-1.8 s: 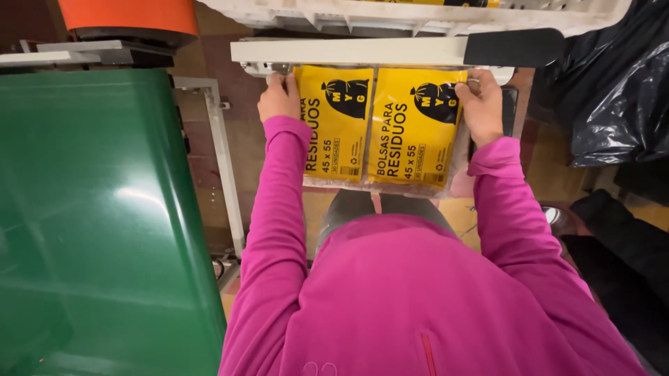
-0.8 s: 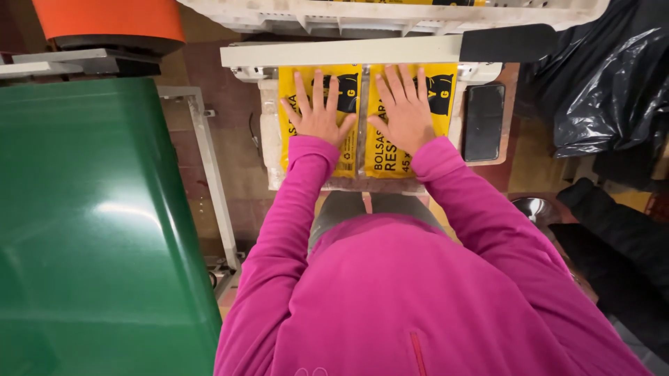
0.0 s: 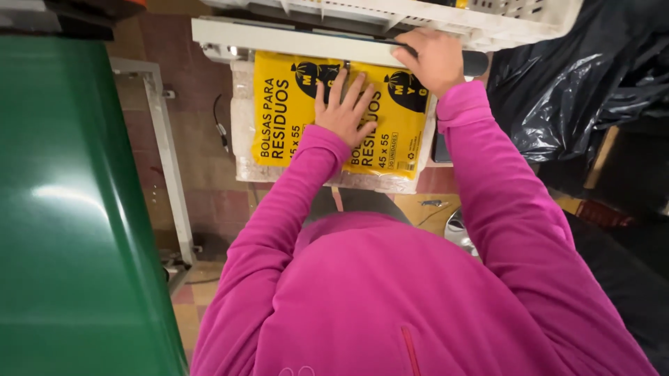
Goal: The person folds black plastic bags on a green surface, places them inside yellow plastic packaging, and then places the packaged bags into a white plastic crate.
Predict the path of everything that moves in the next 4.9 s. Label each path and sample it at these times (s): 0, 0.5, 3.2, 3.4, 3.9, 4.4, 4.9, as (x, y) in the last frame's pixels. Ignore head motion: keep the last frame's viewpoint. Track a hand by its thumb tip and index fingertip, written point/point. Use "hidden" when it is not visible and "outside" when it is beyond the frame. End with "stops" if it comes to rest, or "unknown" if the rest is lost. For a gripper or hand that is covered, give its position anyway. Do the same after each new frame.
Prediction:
yellow pack of trash bags: (295, 111) (295, 111) (295, 111) (295, 111) (295, 111) (302, 116) (305, 140)
yellow pack of trash bags: (389, 121) (389, 121) (389, 121) (389, 121) (389, 121) (387, 123) (403, 155)
white heat sealer arm with black handle: (340, 48) (361, 57) (369, 59) (357, 53) (325, 51) (360, 53) (360, 53)
left hand: (374, 122)/(368, 82) (340, 105)/(285, 71) (300, 123)/(265, 102) (296, 121)/(253, 98) (294, 121)/(248, 93) (285, 103)/(247, 93) (286, 139)/(279, 129)
right hand: (393, 50)/(398, 39) (401, 57)/(405, 47) (403, 57)/(416, 49) (404, 57)/(410, 45) (398, 51)/(403, 39) (405, 112)/(427, 106) (420, 152)/(422, 135)

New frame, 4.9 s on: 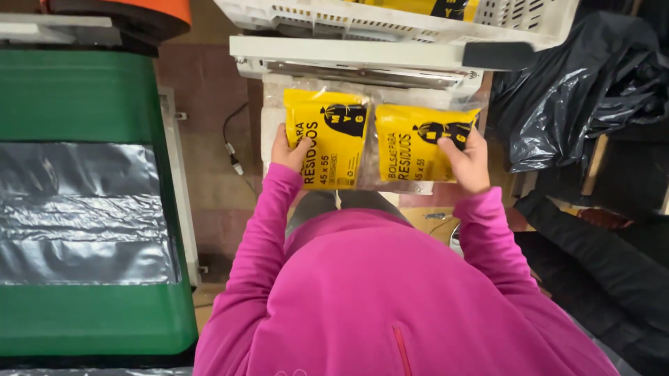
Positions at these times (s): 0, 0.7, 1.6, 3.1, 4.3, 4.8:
yellow pack of trash bags: (325, 138) (333, 157) hidden hidden hidden hidden
left hand: (307, 137)/(301, 128) (315, 153)/(291, 135) (237, 346)/outside outside outside outside
right hand: (439, 138)/(440, 123) (353, 148)/(371, 110) outside (65, 359)/(51, 351) outside outside

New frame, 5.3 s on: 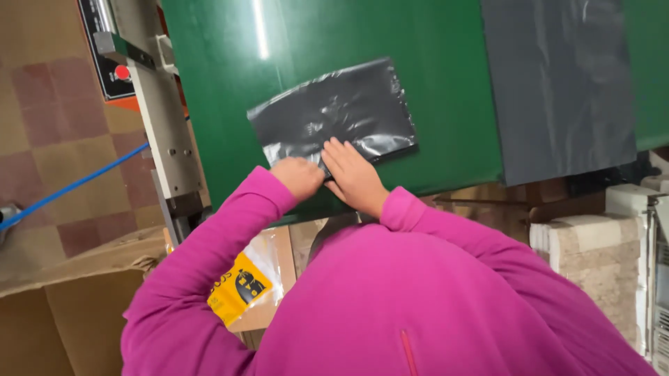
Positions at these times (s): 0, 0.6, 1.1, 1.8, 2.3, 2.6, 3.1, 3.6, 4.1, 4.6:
stack of black plastic bags: (332, 117) (352, 138) (363, 125) (342, 137) stops
stack of black plastic bags: (561, 81) (561, 81) (561, 81) (563, 55) (487, 49) (488, 47) (515, 76) (523, 80) (524, 111) (556, 105)
left hand: (315, 181)/(311, 179) (334, 119)/(336, 139) (348, 106)/(318, 80) (559, 110)/(556, 102) (450, 56)/(440, 58) (454, 49)/(442, 57) (430, 55)/(428, 59) (513, 91)/(506, 47) (525, 156)/(507, 151) (551, 69)/(540, 50)
right hand: (332, 185)/(325, 154) (359, 196)/(341, 175) (462, 201)/(447, 200) outside outside outside (610, 87)/(611, 69) (532, 66)/(561, 26) (528, 160)/(528, 140) (614, 110)/(645, 88)

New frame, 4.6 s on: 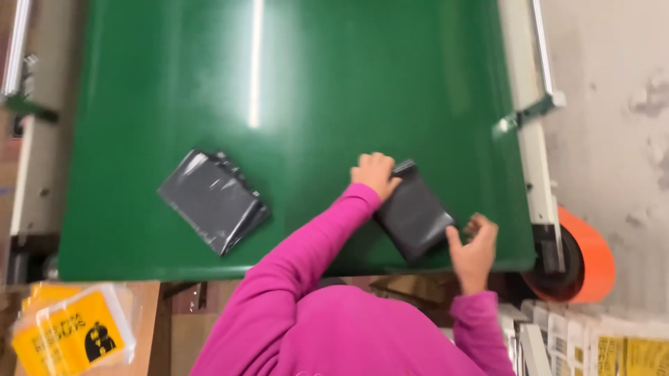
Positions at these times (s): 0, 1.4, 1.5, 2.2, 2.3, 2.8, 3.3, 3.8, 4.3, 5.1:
stack of black plastic bags: (213, 202) (213, 202) (213, 202) (213, 202) (213, 202) (213, 202) (213, 202) (215, 212) (243, 202) (250, 203)
stack of black plastic bags: (413, 212) (325, 214) (332, 223) (367, 249) (368, 243) (326, 243) (331, 265) hidden hidden hidden
yellow printed plastic sleeve: hidden (24, 355) (22, 323) (306, 163) (301, 159) (302, 156) (327, 201) (342, 172) (330, 184) (330, 184)
left hand: (398, 181)/(389, 163) (53, 345)/(57, 343) (65, 322)/(70, 320) (329, 201)/(325, 196) (328, 199)/(325, 194) (314, 220)/(307, 209) (291, 253)/(287, 248) (186, 187)/(168, 175) (197, 170)/(190, 156) (106, 332)/(106, 335)
right hand: (450, 226)/(477, 212) (346, 213)/(354, 212) (353, 221)/(359, 219) (386, 256)/(385, 243) (386, 248)/(386, 243) (347, 218)/(353, 209) (364, 242)/(369, 252) (388, 206)/(393, 207) (213, 199)/(224, 171) (228, 212)/(233, 208)

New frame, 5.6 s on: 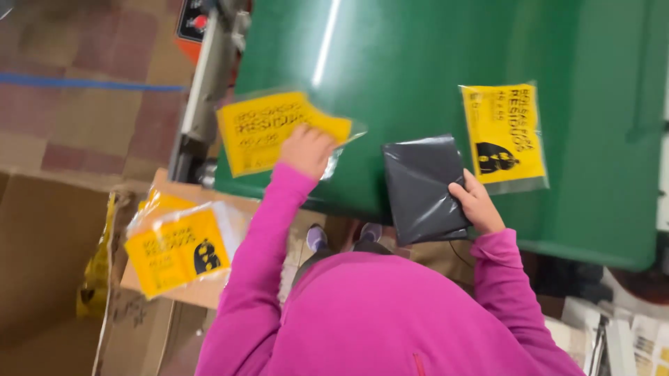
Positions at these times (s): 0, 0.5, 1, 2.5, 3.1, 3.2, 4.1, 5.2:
stack of black plastic bags: (426, 190) (423, 193) (412, 192) hidden hidden hidden hidden hidden
yellow printed plastic sleeve: (504, 136) (504, 136) (504, 136) (504, 136) hidden hidden hidden outside
yellow printed plastic sleeve: (282, 131) (362, 100) (367, 99) (537, 93) (508, 126) (509, 125) (615, 170) (512, 360)
left hand: (331, 148)/(331, 144) (383, 151)/(378, 144) (396, 149)/(390, 135) (450, 115)/(448, 101) (537, 144)/(544, 110) (533, 160)/(536, 115) (575, 206)/(604, 138) (551, 340)/(542, 330)
right hand: (451, 185)/(447, 168) (455, 189)/(450, 171) (440, 186)/(444, 169) (590, 110)/(584, 117) (536, 175)/(536, 177) (537, 174)/(537, 177) (648, 198)/(650, 203) outside

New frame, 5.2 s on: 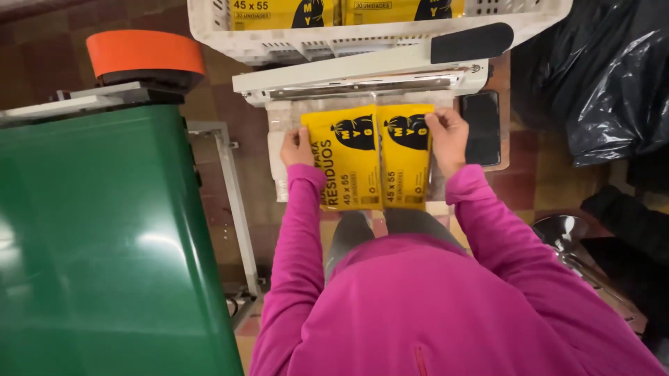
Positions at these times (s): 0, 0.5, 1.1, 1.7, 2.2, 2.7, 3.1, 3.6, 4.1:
white heat sealer arm with black handle: (374, 61) (374, 61) (374, 61) (359, 72) (350, 77) stops
yellow printed plastic sleeve: (408, 155) (409, 131) (404, 128) stops
yellow printed plastic sleeve: (341, 158) (324, 138) (318, 133) stops
left hand: (303, 127)/(302, 130) (282, 95)/(279, 98) (276, 93)/(269, 96) (353, 131)/(328, 103) (351, 135)/(318, 108) (341, 142)/(307, 119) (341, 158)/(305, 137) (398, 148)/(373, 116) (430, 159)/(401, 113)
right hand: (429, 115)/(429, 115) (443, 83)/(450, 77) (437, 80)/(450, 72) (387, 62)/(396, 55) (392, 70)/(399, 61) (393, 66)/(395, 58) stops

